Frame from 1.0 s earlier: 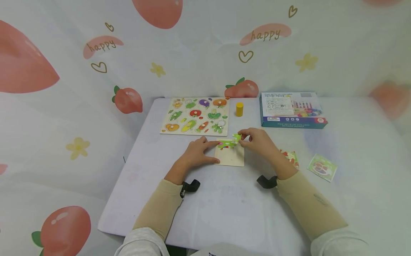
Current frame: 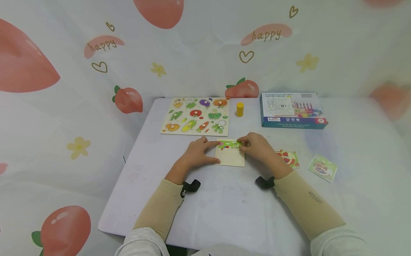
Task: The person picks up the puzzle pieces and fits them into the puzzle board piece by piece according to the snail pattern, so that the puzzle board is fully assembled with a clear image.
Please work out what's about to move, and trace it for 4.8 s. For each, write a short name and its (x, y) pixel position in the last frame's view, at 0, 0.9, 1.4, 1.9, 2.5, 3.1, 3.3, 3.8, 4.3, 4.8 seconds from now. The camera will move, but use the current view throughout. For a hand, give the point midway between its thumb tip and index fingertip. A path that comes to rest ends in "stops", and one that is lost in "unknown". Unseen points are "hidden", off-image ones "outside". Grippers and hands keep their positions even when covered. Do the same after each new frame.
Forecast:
right hand: (237, 146) (236, 145) (240, 137) (253, 131) (270, 129) (286, 129) (291, 132) (284, 149) (276, 156) (275, 157)

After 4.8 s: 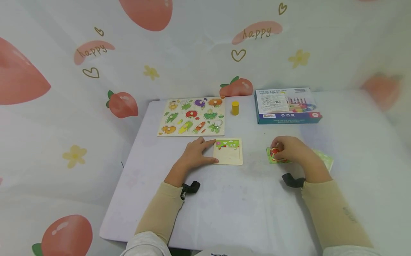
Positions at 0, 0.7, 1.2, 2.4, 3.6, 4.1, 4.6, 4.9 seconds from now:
green and red edge puzzle piece: (273, 151) (273, 151) (276, 144) (288, 130) (238, 130) (230, 136) (223, 145) (223, 149)
right hand: (272, 154) (272, 154) (274, 147) (290, 134) (238, 132) (230, 137) (223, 146) (221, 150)

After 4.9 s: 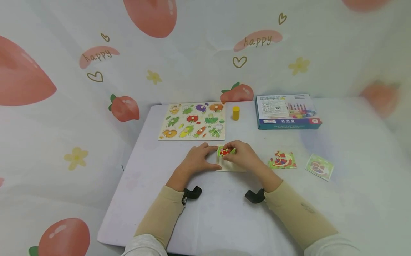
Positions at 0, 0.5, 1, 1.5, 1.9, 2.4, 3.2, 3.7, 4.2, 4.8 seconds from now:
right hand: (222, 154) (223, 158) (223, 159) (222, 160) (222, 159) (224, 152) (250, 143) (277, 134) (291, 131) (292, 138)

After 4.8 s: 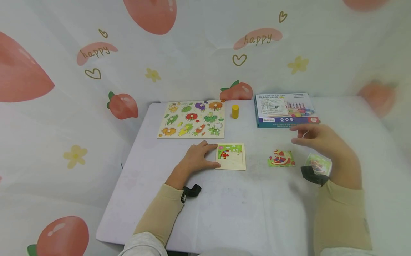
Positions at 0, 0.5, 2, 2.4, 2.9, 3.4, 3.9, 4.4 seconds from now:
red snail shell puzzle piece: (280, 154) (280, 154) (279, 154) (279, 153) (284, 149) (285, 137) (275, 131) (260, 132)
right hand: (291, 137) (284, 150) (278, 156) (279, 155) (285, 147) (288, 134) (279, 129) (263, 130)

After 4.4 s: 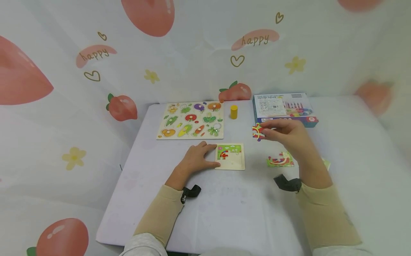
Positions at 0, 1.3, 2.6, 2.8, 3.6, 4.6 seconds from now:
red snail shell puzzle piece: (258, 132) (231, 150) (229, 155) stops
right hand: (261, 129) (229, 152) (228, 157) (227, 157) (226, 155) (242, 139)

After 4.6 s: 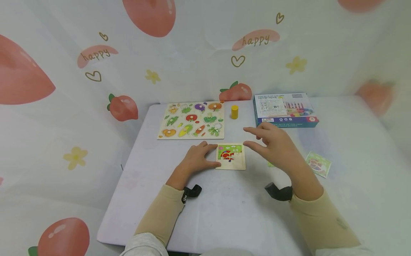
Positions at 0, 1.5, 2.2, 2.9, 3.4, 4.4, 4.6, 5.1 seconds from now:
right hand: (242, 138) (309, 130) (305, 136) (295, 149) (289, 156) (291, 154) (292, 154) (293, 150)

